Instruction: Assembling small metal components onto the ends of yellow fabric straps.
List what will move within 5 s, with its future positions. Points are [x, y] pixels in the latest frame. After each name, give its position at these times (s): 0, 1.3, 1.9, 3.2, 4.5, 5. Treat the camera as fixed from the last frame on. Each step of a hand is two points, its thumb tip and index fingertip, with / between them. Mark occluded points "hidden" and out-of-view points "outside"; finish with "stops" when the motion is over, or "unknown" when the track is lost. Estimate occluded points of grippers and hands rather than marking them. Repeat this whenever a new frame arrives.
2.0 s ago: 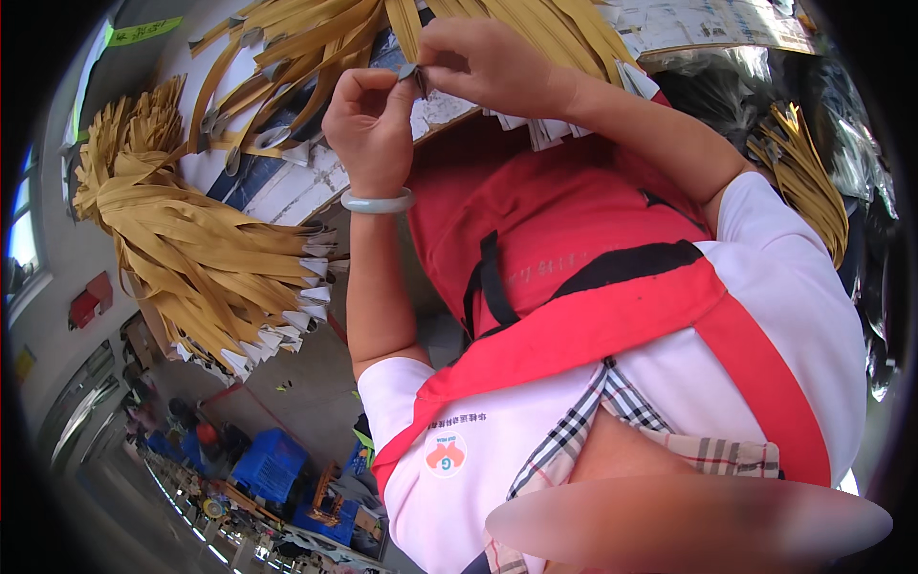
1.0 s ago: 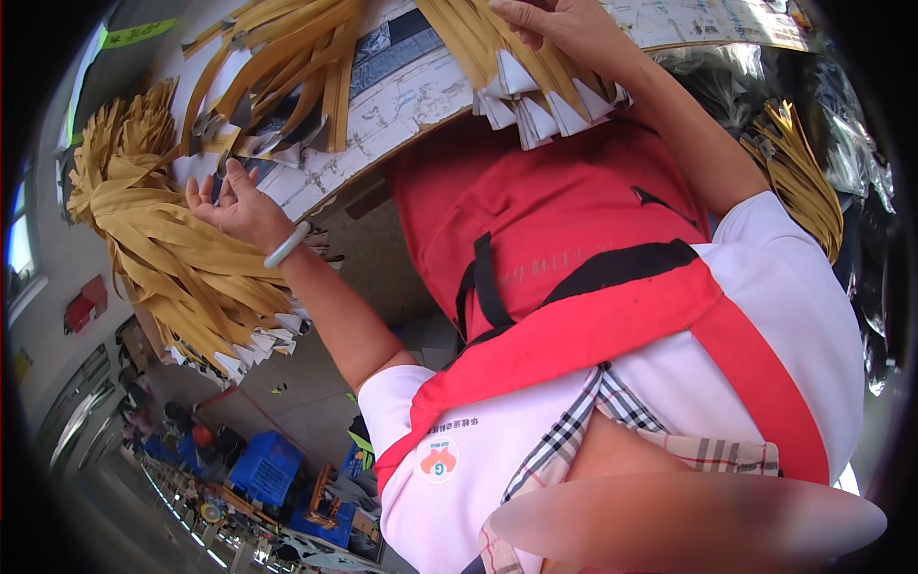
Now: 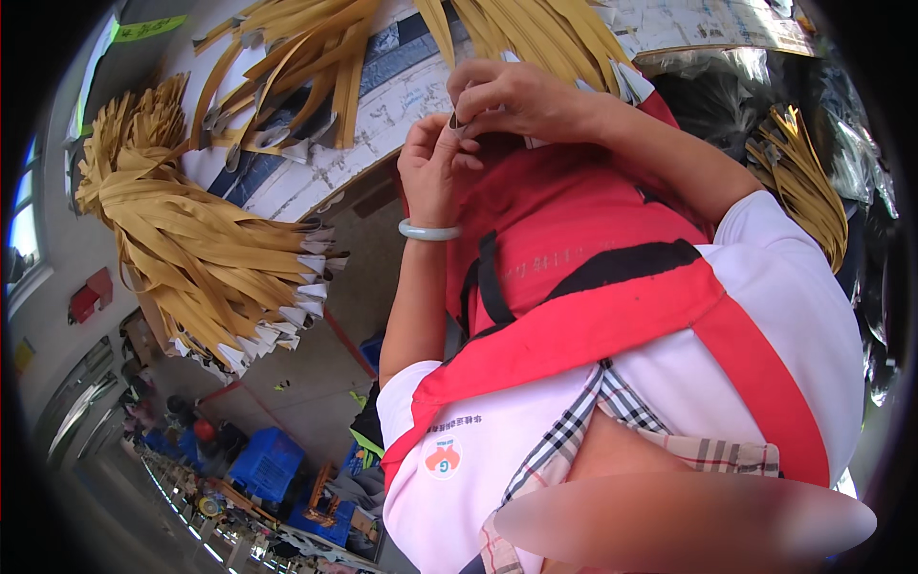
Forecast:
yellow fabric strap with grey tip: [438, 32] [419, 43] [267, 60] hidden hidden hidden
yellow fabric strap with grey tip: hidden hidden hidden [501, 26] [473, 17] [243, 35]
left hand: [450, 131]/[449, 116] [422, 99]/[419, 94] [430, 111]/[426, 107] [534, 92]/[524, 81] [471, 85]/[462, 80] [202, 157]/[188, 164]
right hand: [472, 127]/[466, 117] [438, 74]/[442, 78] [502, 40]/[514, 39] [551, 100]/[546, 84] [495, 60]/[490, 65] [589, 49]/[597, 60]

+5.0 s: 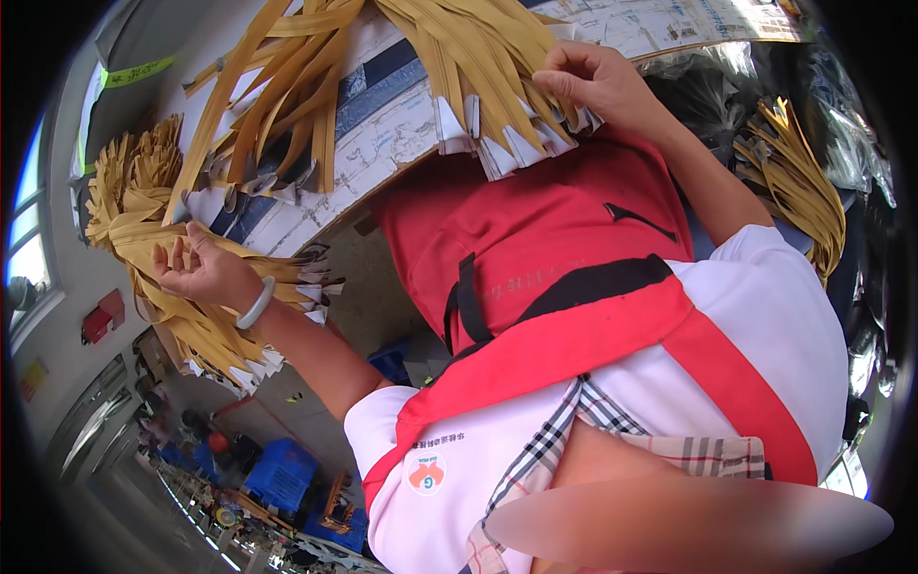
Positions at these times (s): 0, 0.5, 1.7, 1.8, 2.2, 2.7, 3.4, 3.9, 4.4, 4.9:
yellow fabric strap with grey tip: hidden [492, 75] [429, 75] [427, 78] [279, 115] hidden hidden hidden hidden hidden
yellow fabric strap with grey tip: hidden hidden hidden hidden hidden [453, 75] [420, 31] [419, 45] [423, 53] [426, 62]
left hand: [199, 213]/[188, 219] [510, 163]/[513, 148] [435, 135]/[426, 123] [440, 140]/[434, 136] [253, 183]/[241, 186] [446, 135]/[447, 126] [411, 104]/[410, 97] [430, 109]/[422, 92] [417, 100]/[408, 96] [437, 121]/[426, 122]
right hand: [543, 76]/[555, 84] [528, 121]/[528, 119] [452, 114]/[453, 109] [453, 107]/[456, 109] [488, 63]/[496, 73] [467, 106]/[474, 106] [431, 102]/[426, 91] [439, 103]/[440, 100] [433, 102]/[437, 98] [446, 101]/[461, 108]

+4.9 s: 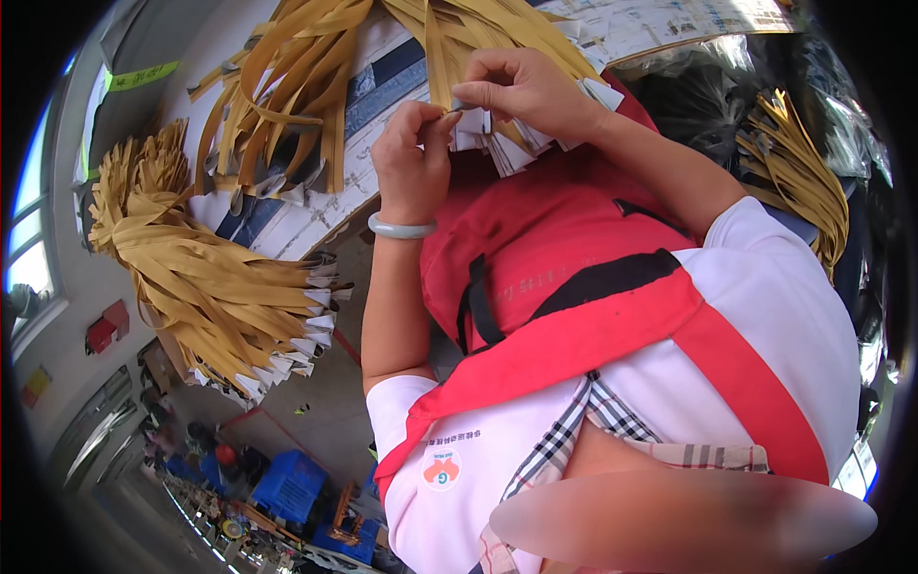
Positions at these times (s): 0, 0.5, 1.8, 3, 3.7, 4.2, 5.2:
yellow fabric strap with grey tip: [436, 57] [302, 36] hidden hidden hidden hidden hidden
yellow fabric strap with grey tip: hidden hidden [426, 38] [433, 32] [315, 32] hidden hidden
yellow fabric strap with grey tip: hidden hidden hidden hidden hidden [523, 48] [431, 57]
left hand: [447, 117]/[437, 117] [358, 135]/[356, 127] [493, 131]/[487, 123] [438, 112]/[428, 106] [309, 174]/[305, 167] [547, 125]/[548, 107] [487, 151]/[475, 136]
right hand: [458, 94]/[472, 102] [554, 39]/[573, 39] [511, 149]/[509, 125] [451, 85]/[448, 89] [607, 96]/[614, 88] [565, 112]/[570, 104] [499, 143]/[503, 134]

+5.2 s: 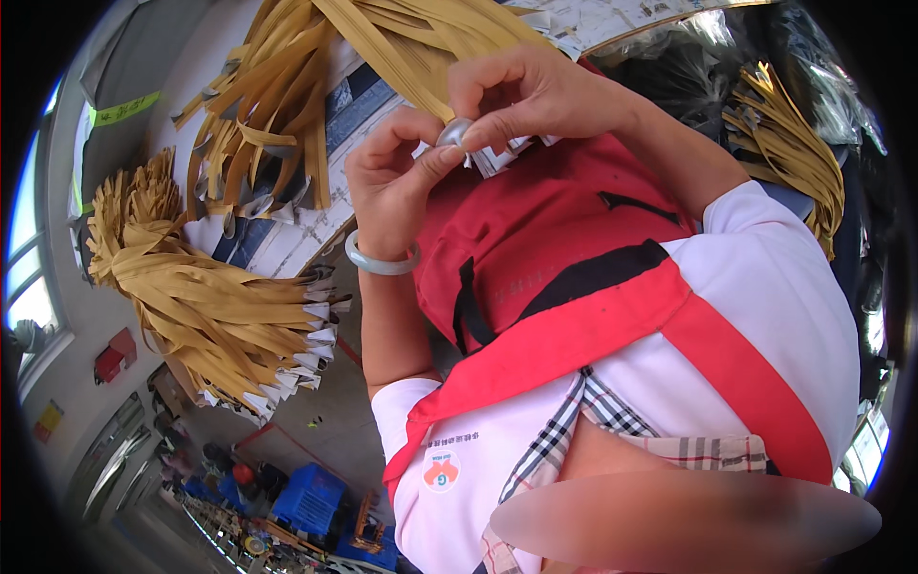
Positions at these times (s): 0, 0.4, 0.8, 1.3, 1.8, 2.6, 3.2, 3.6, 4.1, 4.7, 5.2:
yellow fabric strap with grey tip: [399, 69] [377, 56] [398, 58] [292, 60] hidden hidden hidden hidden hidden hidden hidden
yellow fabric strap with grey tip: hidden hidden hidden hidden [496, 57] [411, 60] [413, 62] [350, 80] [282, 75] hidden hidden
yellow fabric strap with grey tip: hidden hidden hidden hidden hidden hidden hidden hidden [490, 54] [407, 59] [401, 54]
left hand: [464, 157]/[450, 143] [422, 117]/[409, 106] [386, 153]/[376, 162] [317, 169]/[314, 160] [546, 143]/[551, 118] [457, 140]/[450, 128] [415, 119]/[404, 107] [279, 170]/[273, 177] [449, 141]/[441, 125] [449, 138]/[441, 127] [432, 143]/[426, 133]
right hand: [473, 148]/[477, 139] [447, 102]/[442, 98] [473, 90]/[481, 97] [569, 99]/[589, 97] [559, 110]/[565, 119] [482, 146]/[477, 133] [447, 99]/[438, 102] [505, 32]/[512, 39] [535, 81]/[539, 94] [462, 133]/[456, 116] [453, 148]/[451, 130]

